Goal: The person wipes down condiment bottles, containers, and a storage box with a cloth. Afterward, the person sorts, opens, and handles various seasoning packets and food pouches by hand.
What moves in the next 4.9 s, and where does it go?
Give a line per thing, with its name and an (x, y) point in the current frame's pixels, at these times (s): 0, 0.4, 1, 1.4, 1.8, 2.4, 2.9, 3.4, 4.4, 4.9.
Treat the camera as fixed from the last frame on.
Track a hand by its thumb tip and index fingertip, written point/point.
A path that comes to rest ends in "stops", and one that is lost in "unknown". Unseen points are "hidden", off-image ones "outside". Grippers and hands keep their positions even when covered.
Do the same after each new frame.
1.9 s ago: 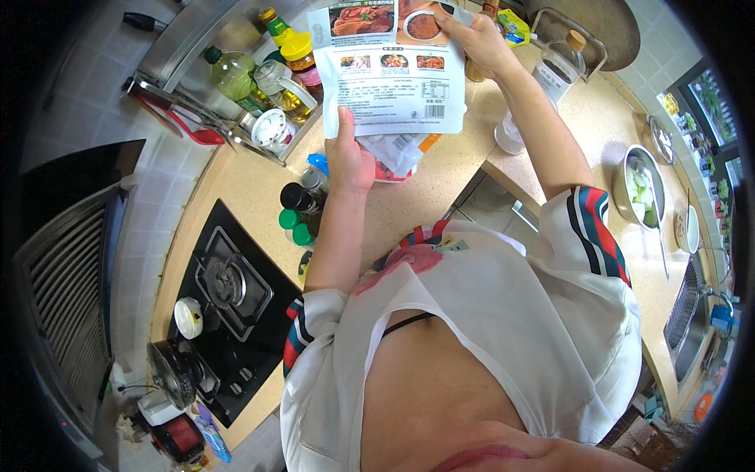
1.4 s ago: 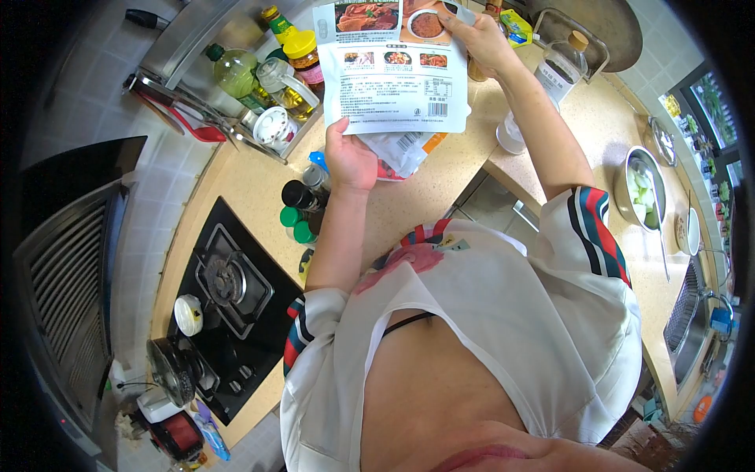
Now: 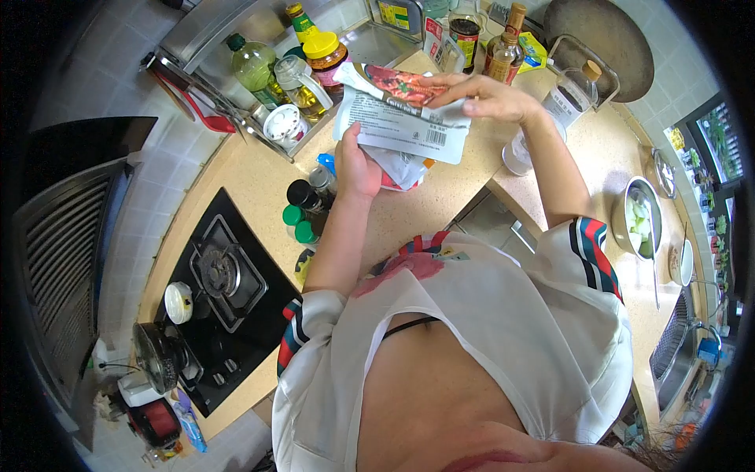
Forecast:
large white seasoning pouch with food photo: (403, 111) (417, 113) (468, 67) (458, 97) (436, 102) (424, 168) (413, 221) (425, 198) (442, 174) (445, 180)
white and orange seasoning pouches: (401, 166) (405, 171) (417, 140) (417, 147) (433, 135) (413, 165) (410, 238) (417, 217) (432, 193) (436, 197)
small red and white seasoning packet: (393, 185) (393, 185) (393, 185) (393, 185) (393, 185) (394, 178) (396, 172) (407, 140) (475, 102) (478, 99)
left hand: (357, 123)/(371, 111) (378, 126)/(394, 118) (388, 133)/(364, 103) (389, 136)/(385, 125) (402, 104)/(396, 95) (385, 145)/(377, 143) (381, 242)/(380, 230) (389, 212)/(386, 199) (404, 193)/(409, 181) (408, 196)/(413, 183)
right hand: (458, 109)/(434, 101) (435, 103)/(448, 87) (468, 60)/(472, 55) (454, 84)/(447, 77) (442, 108)/(426, 95) (443, 133)/(436, 127) (405, 191)/(402, 175) (422, 125)/(422, 133) (482, 77)/(494, 91) (482, 72)/(494, 85)

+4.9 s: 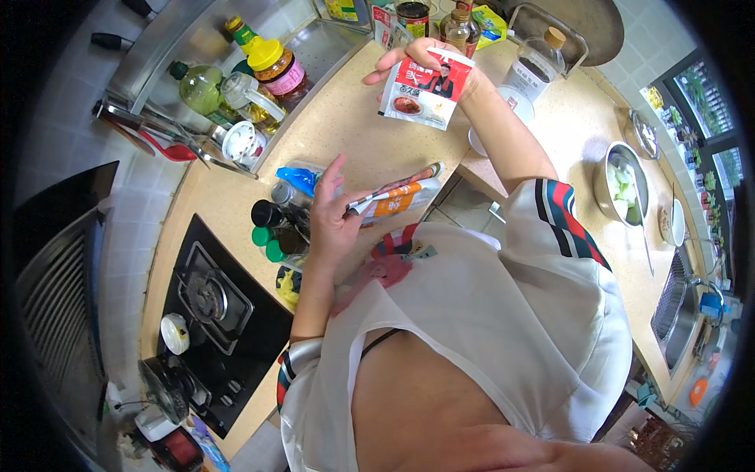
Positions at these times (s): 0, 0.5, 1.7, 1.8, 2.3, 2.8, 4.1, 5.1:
white and orange seasoning pouches: (396, 199) (395, 201) (385, 189) (383, 188) (385, 188) (382, 189) (361, 188) (364, 197)
small red and white seasoning packet: (426, 88) (421, 91) (350, 142) (346, 142) (347, 141) (343, 141) (357, 168) (341, 185)
left hand: (368, 203)/(369, 190) (367, 205)/(369, 191) (363, 183)/(354, 171) (359, 182)/(352, 171) (361, 181)/(353, 170) (359, 181)/(351, 171) (329, 167)/(333, 165) (332, 173)/(333, 178)
right hand: (425, 59)/(442, 71) (419, 63)/(430, 75) (355, 100)/(337, 120) (369, 101)/(351, 123) (362, 155)/(355, 154) (366, 159)/(356, 155) (370, 156)/(355, 150) (367, 164)/(360, 160)

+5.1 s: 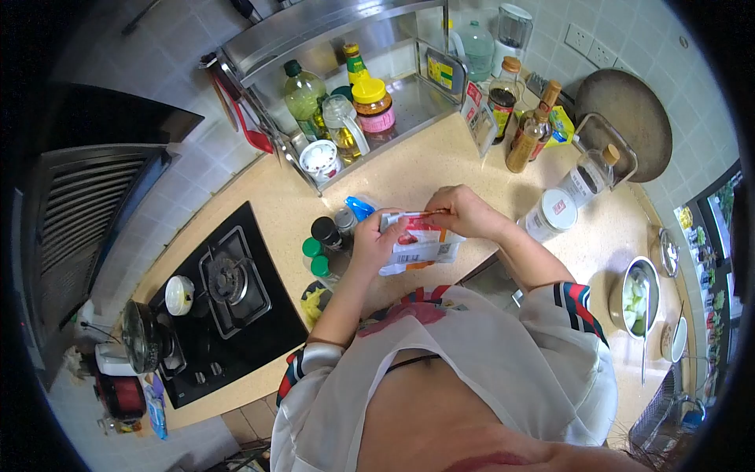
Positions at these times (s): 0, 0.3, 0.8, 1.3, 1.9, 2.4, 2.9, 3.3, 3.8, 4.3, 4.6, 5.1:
white and orange seasoning pouches: (422, 248) (416, 251) (429, 274) (418, 329) (376, 470) outside outside outside outside outside outside outside
small red and white seasoning packet: (410, 231) (410, 237) (417, 258) (397, 324) outside outside outside outside outside outside outside outside
left hand: (404, 218)/(401, 223) (408, 226)/(402, 224) (402, 245)/(399, 244) (376, 323)/(374, 321) outside outside outside outside outside outside outside outside
right hand: (434, 222)/(429, 217) (428, 229)/(426, 220) (425, 244)/(433, 236) (404, 304)/(401, 299) (382, 438)/(363, 429) outside outside outside unknown

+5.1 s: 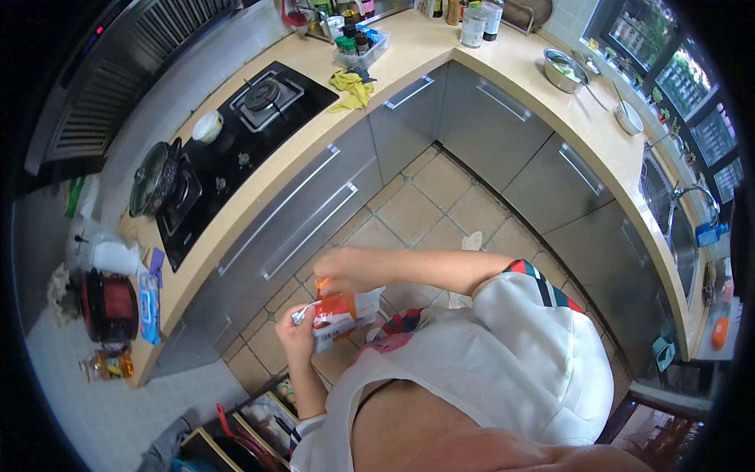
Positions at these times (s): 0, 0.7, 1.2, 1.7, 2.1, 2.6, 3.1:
white and orange seasoning pouches: (349, 315) (369, 163) (443, 73) (417, 11) outside outside outside
small red and white seasoning packet: (334, 314) (357, 154) (430, 63) (408, 7) outside outside outside
orange plastic clip: (324, 289) (368, 123) (437, 44) outside outside outside outside
left hand: (312, 307)/(311, 307) (349, 139)/(350, 137) (418, 56)/(417, 56) outside/(397, 1) outside outside outside
right hand: (326, 293)/(326, 281) (370, 121)/(382, 120) (442, 54)/(436, 39) (433, 7)/(434, 6) outside outside outside

